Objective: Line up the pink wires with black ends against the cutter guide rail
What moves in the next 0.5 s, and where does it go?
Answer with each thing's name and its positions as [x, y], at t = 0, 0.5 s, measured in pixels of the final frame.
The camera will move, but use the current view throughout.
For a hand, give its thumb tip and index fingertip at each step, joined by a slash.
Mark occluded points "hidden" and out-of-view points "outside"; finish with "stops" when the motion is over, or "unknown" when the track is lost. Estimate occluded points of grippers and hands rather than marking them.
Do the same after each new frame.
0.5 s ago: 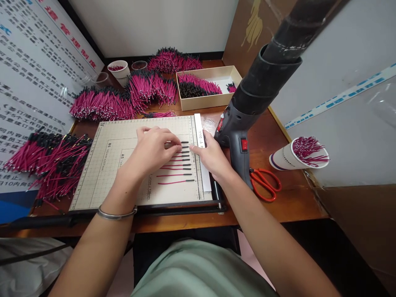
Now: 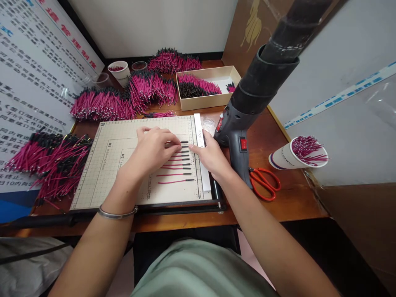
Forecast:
right hand: [188, 144]/[190, 132] [192, 144]/[198, 128]

